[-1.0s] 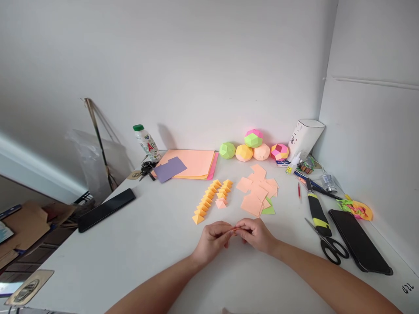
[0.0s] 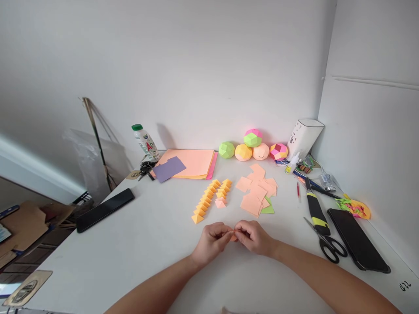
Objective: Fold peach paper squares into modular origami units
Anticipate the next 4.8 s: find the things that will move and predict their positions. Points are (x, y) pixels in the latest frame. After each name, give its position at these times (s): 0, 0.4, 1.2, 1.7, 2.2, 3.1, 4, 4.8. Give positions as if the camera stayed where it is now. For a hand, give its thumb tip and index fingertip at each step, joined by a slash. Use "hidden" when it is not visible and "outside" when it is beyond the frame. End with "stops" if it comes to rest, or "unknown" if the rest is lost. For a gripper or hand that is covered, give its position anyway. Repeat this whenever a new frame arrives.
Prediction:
folded peach origami unit: (234, 234) (234, 230) (230, 226) (230, 225) (232, 226) (231, 232) (233, 233) (234, 229)
left hand: (234, 231)/(235, 241) (231, 225)/(222, 239) (231, 223)/(228, 237) (230, 224)/(229, 238) (231, 225)/(231, 239) (230, 222)/(230, 237) (235, 229)/(238, 238) (235, 233)/(240, 228)

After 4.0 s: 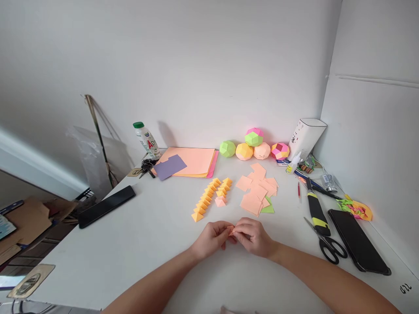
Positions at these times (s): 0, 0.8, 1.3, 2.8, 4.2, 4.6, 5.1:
left hand: (235, 227)/(237, 236) (235, 232)/(239, 227) (232, 232)/(234, 220) (232, 224)/(229, 239) (235, 230)/(236, 219) (234, 233)/(236, 217) (234, 235)/(238, 222)
right hand: (235, 232)/(234, 243) (233, 227)/(236, 230) (233, 227)/(235, 234) (236, 227)/(239, 227) (235, 228)/(236, 221) (237, 236)/(238, 235) (241, 236)/(236, 236)

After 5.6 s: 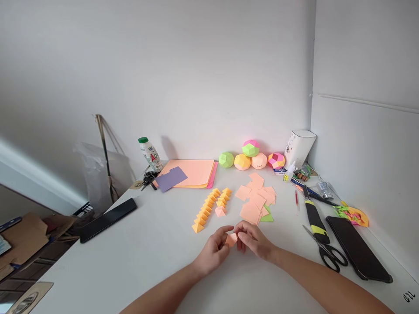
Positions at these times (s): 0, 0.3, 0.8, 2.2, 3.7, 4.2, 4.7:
left hand: (231, 245)/(234, 231) (234, 238)/(233, 237) (230, 230)/(229, 237) (234, 243)/(239, 233) (229, 232)/(233, 229) (229, 230)/(228, 237) (229, 230)/(226, 236)
right hand: (238, 236)/(237, 238) (234, 234)/(240, 240) (236, 249)/(241, 245) (235, 239)/(238, 243) (237, 240)/(233, 241) (236, 234)/(235, 240) (236, 233)/(236, 238)

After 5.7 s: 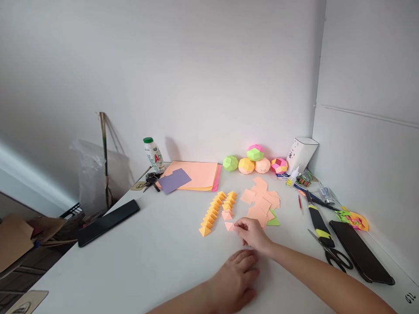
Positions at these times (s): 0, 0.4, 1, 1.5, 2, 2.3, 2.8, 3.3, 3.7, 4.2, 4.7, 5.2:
folded peach origami unit: (230, 226) (224, 219) stops
peach paper square: (257, 215) (257, 215) (257, 215) (256, 216) (255, 216) (256, 216) (241, 202) (237, 209) (239, 211) (239, 220) (240, 236) (241, 238)
left hand: (255, 290)/(260, 280) (256, 302)/(262, 271) (256, 305)/(263, 272) (254, 302)/(262, 272) (253, 299)/(260, 269) (254, 300)/(262, 270) (254, 299)/(263, 270) (255, 300)/(264, 269) (254, 299)/(263, 269) (247, 252)/(252, 255) (236, 231)/(239, 238) (235, 231)/(236, 240)
right hand: (236, 227)/(237, 232) (230, 222)/(231, 225) (231, 222)/(231, 224) (256, 223)/(255, 219) (260, 221)/(256, 224) (260, 215)/(255, 217) (247, 202)/(242, 205) (244, 207)/(240, 212) (245, 209)/(242, 213) (246, 218)/(244, 223) (251, 239)/(246, 245) (246, 244)/(241, 242)

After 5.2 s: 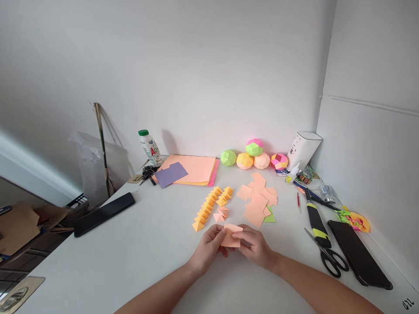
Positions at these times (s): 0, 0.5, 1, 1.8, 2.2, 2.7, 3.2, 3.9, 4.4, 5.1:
left hand: (227, 227)/(228, 237) (227, 236)/(230, 239) (234, 238)/(236, 238) (236, 239)/(233, 244) (235, 238)/(232, 245) (236, 237)/(231, 244) (235, 237)/(231, 244) (236, 237)/(231, 245) (236, 239)/(231, 247) (235, 245)/(230, 249)
right hand: (238, 241)/(232, 239) (238, 234)/(243, 243) (237, 234)/(243, 242) (238, 232)/(239, 235) (238, 231)/(238, 234) (238, 231)/(239, 229) (236, 231)/(238, 238) stops

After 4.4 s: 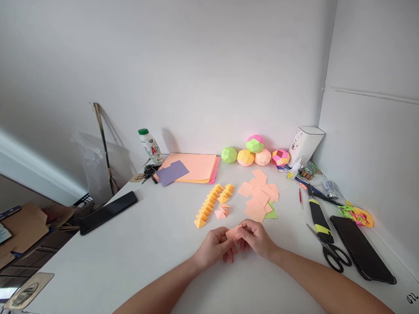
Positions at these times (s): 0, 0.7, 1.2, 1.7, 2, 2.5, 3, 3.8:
left hand: (237, 236)/(233, 243) (237, 241)/(232, 245) (237, 236)/(232, 243) (236, 237)/(231, 245) (236, 240)/(231, 245) (233, 245)/(229, 247) (235, 243)/(230, 245) (230, 224)/(231, 232)
right hand: (238, 228)/(240, 236) (238, 229)/(239, 237) (235, 234)/(239, 237) (235, 232)/(240, 238) (236, 238)/(237, 239) (240, 244)/(240, 243) (235, 242)/(234, 242) (236, 236)/(235, 243)

